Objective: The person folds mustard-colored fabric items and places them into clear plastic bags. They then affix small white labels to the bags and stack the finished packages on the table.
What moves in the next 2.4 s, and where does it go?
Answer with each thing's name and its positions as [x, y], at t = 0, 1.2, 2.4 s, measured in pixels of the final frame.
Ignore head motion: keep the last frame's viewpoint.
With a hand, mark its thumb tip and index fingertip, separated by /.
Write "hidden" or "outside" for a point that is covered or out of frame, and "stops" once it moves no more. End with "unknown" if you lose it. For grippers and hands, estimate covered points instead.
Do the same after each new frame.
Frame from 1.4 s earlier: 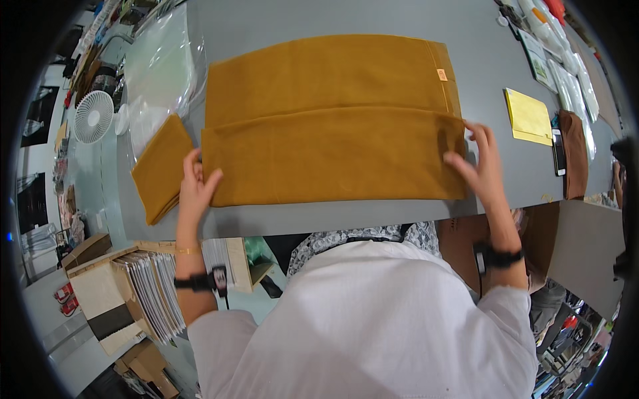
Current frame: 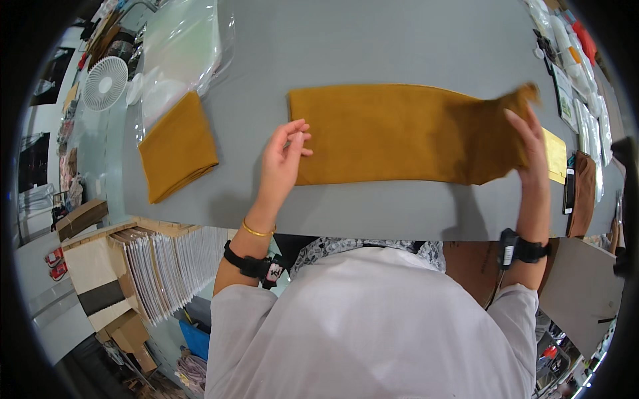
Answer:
mustard fabric piece: [409, 133] [374, 136] [374, 136]
yellow label sheet: [554, 156] [551, 152] [539, 160]
left hand: [304, 134]/[301, 118] [391, 156]/[399, 119] [210, 161]/[189, 150]
right hand: [508, 112]/[504, 98] [522, 146]/[534, 146] [330, 158]/[318, 119]

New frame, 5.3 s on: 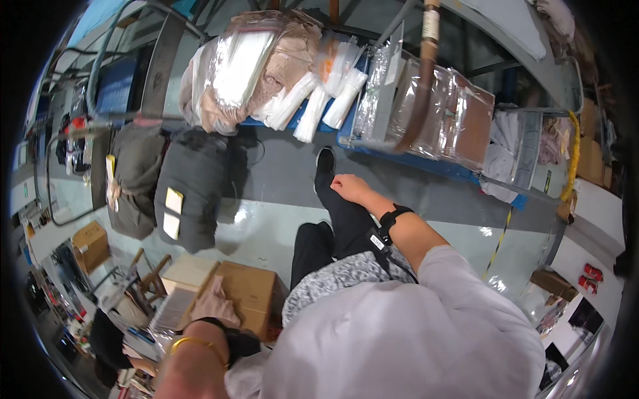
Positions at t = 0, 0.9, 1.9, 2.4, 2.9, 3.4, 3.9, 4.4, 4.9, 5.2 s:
bundle of white bags with orange print: [313, 113] [296, 126] [252, 152] [253, 155] [250, 167] [219, 214] [261, 214] [392, 342] [429, 370] [434, 378]
bundle of white bags: [344, 98] [337, 95] [297, 138] [300, 139] [297, 152] [284, 243] [255, 304] [341, 374] [411, 382] [417, 388]
stack of clear zip bags: [337, 60] [337, 60] [342, 72] [340, 69] [342, 69] [330, 71] [325, 329] [372, 384] outside outside
right hand: [332, 186]/[336, 185] [340, 123]/[349, 122] [354, 92]/[367, 98] [351, 88]/[368, 95] [360, 84]/[367, 85] [333, 110]/[337, 113] [311, 339]/[311, 338] [356, 383]/[356, 381] outside [385, 397]/[384, 395]

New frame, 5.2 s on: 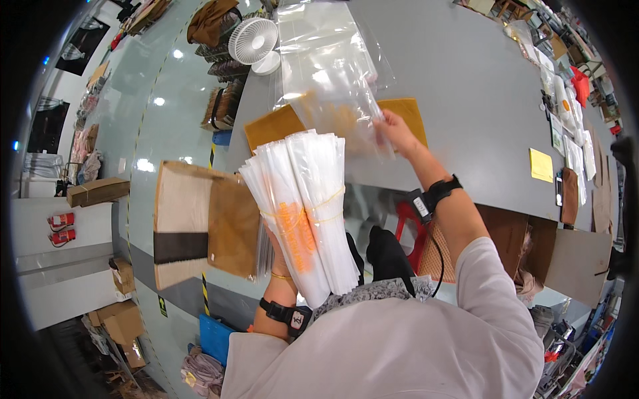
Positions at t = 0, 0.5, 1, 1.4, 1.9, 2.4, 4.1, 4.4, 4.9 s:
mustard fabric piece: [391, 120] [391, 120] [391, 120] [391, 120] [391, 120] [391, 120] [391, 120] [413, 137] [484, 151]
bundle of white bags with orange print: [286, 224] [279, 72] [299, 64] [306, 60] stops
bundle of white bags: [324, 207] [300, 77] [311, 77] [319, 71] stops
stack of clear zip bags: [334, 105] [352, 127] [352, 127] [352, 127] [338, 133] [340, 127] stops
clear zip bag with gold print: hidden hidden hidden hidden [342, 128] [401, 111] [330, 186] [350, 124] [441, 132]
red stool with woven seat pad: [431, 247] [431, 247] [434, 288] [445, 279] hidden hidden hidden hidden hidden
left hand: [271, 216]/[295, 196] [273, 53]/[288, 59] [316, 64]/[300, 44] [370, 164]/[369, 153] [375, 156]/[369, 152] [379, 150]/[383, 141] [316, 193]/[302, 181] [358, 149]/[360, 131] [466, 160]/[457, 135]
right hand: [370, 121]/[368, 120] [417, 228]/[420, 225] [467, 257]/[476, 262] [451, 259]/[475, 260] [456, 262]/[467, 259] [489, 250]/[489, 249] [386, 140]/[387, 137] [418, 149]/[410, 126] [478, 152]/[477, 127]

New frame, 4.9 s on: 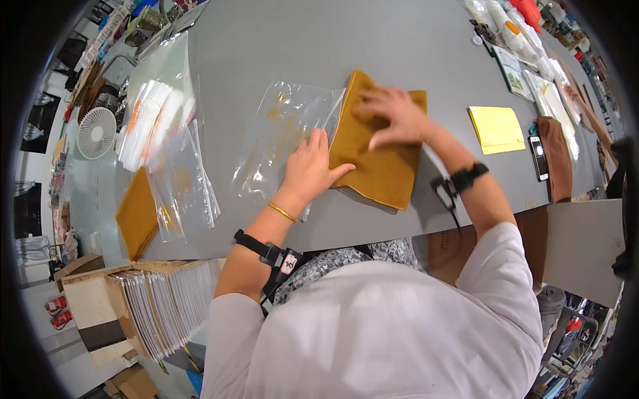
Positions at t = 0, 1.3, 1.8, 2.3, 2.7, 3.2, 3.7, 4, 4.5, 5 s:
mustard fabric piece: [379, 142] [287, 137] [282, 136] [284, 141] [279, 145] [280, 145] [277, 148] [271, 141] [277, 148] [284, 138]
clear zip bag with gold print: [288, 145] [290, 138] [284, 137] [286, 142] [280, 146] [281, 146] [278, 150] [273, 142] [278, 150] [286, 139]
left hand: [348, 168]/[324, 136] [343, 219]/[328, 187] [333, 228]/[327, 203] [276, 157]/[274, 126] [279, 165]/[270, 132] [297, 173]/[291, 140] [269, 215]/[268, 203] [276, 217]/[275, 212] [270, 211]/[268, 199] [291, 158]/[268, 132]
right hand: [366, 148]/[358, 109] [302, 171]/[287, 153] [270, 180]/[250, 168] [278, 188]/[272, 160] [289, 187]/[281, 145] [337, 162]/[342, 126] [312, 197]/[308, 188] [286, 211]/[279, 204] [348, 131]/[339, 115] [307, 121]/[294, 97]

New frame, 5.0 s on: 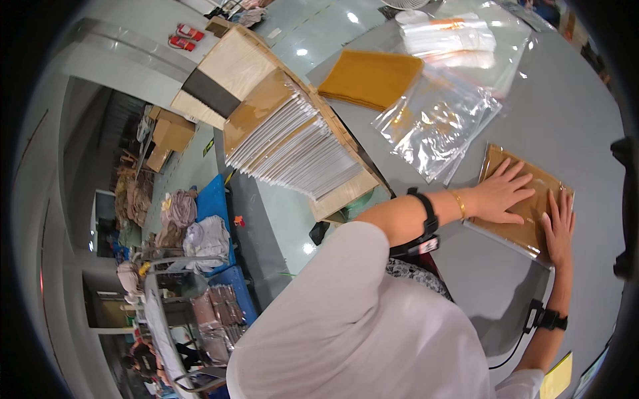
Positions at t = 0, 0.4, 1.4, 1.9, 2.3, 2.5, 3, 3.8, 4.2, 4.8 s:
mustard fabric piece: [524, 202] [522, 245] [550, 238] [550, 238] [550, 238] [550, 238] [550, 238] [528, 222] [480, 205] [267, 110]
yellow label sheet: [557, 377] [557, 377] [523, 341] [523, 350] [516, 349] [518, 342] [512, 339] [512, 339] [515, 342] [520, 348]
clear zip bag with gold print: [524, 204] [522, 248] [551, 238] [551, 238] [551, 238] [551, 238] [551, 238] [530, 223] [481, 207] [268, 111]
small white label: hidden hidden [551, 310] [548, 313] [545, 316] [551, 325] [537, 285] [495, 251] [435, 209] hidden
left hand: [519, 225]/[530, 190] [488, 263]/[509, 257] [541, 313]/[548, 309] [541, 317]/[545, 315] [535, 319]/[540, 318] [539, 308]/[542, 307] [521, 281]/[534, 284] [502, 236]/[508, 218] [464, 182]/[468, 148] [217, 135]/[220, 126]
right hand: [543, 216]/[556, 193] [557, 312]/[565, 313] [550, 318]/[555, 317] [549, 321]/[549, 323] [547, 320]/[546, 320] [550, 327]/[551, 327] [540, 285]/[536, 290] [548, 230]/[568, 211] [524, 235]/[529, 206] [278, 143]/[277, 135]

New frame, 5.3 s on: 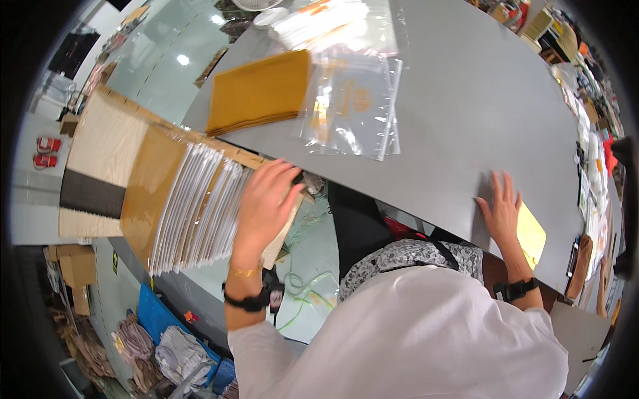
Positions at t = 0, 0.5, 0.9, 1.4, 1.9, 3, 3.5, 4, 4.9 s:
yellow label sheet: [529, 234] [551, 211] [551, 211] [551, 211] [551, 211] [533, 220] [541, 214] [540, 207] [538, 205]
clear zip bag with gold print: hidden [333, 103] [404, 89] [468, 181] [452, 176] [506, 131] stops
left hand: [290, 189]/[287, 171] [371, 127]/[362, 121] [447, 115]/[450, 102] [486, 156]/[481, 150] [420, 148]/[425, 140] [517, 194]/[512, 187] [519, 200]/[519, 201] [518, 197]/[518, 198] [515, 194]/[513, 198]
right hand: [480, 200]/[491, 175] [505, 161]/[512, 148] [456, 123]/[453, 115] [504, 174]/[506, 168] [521, 183]/[520, 175] [525, 200]/[530, 192] [525, 198]/[525, 195] [524, 196]/[523, 194] [519, 198]/[518, 198]

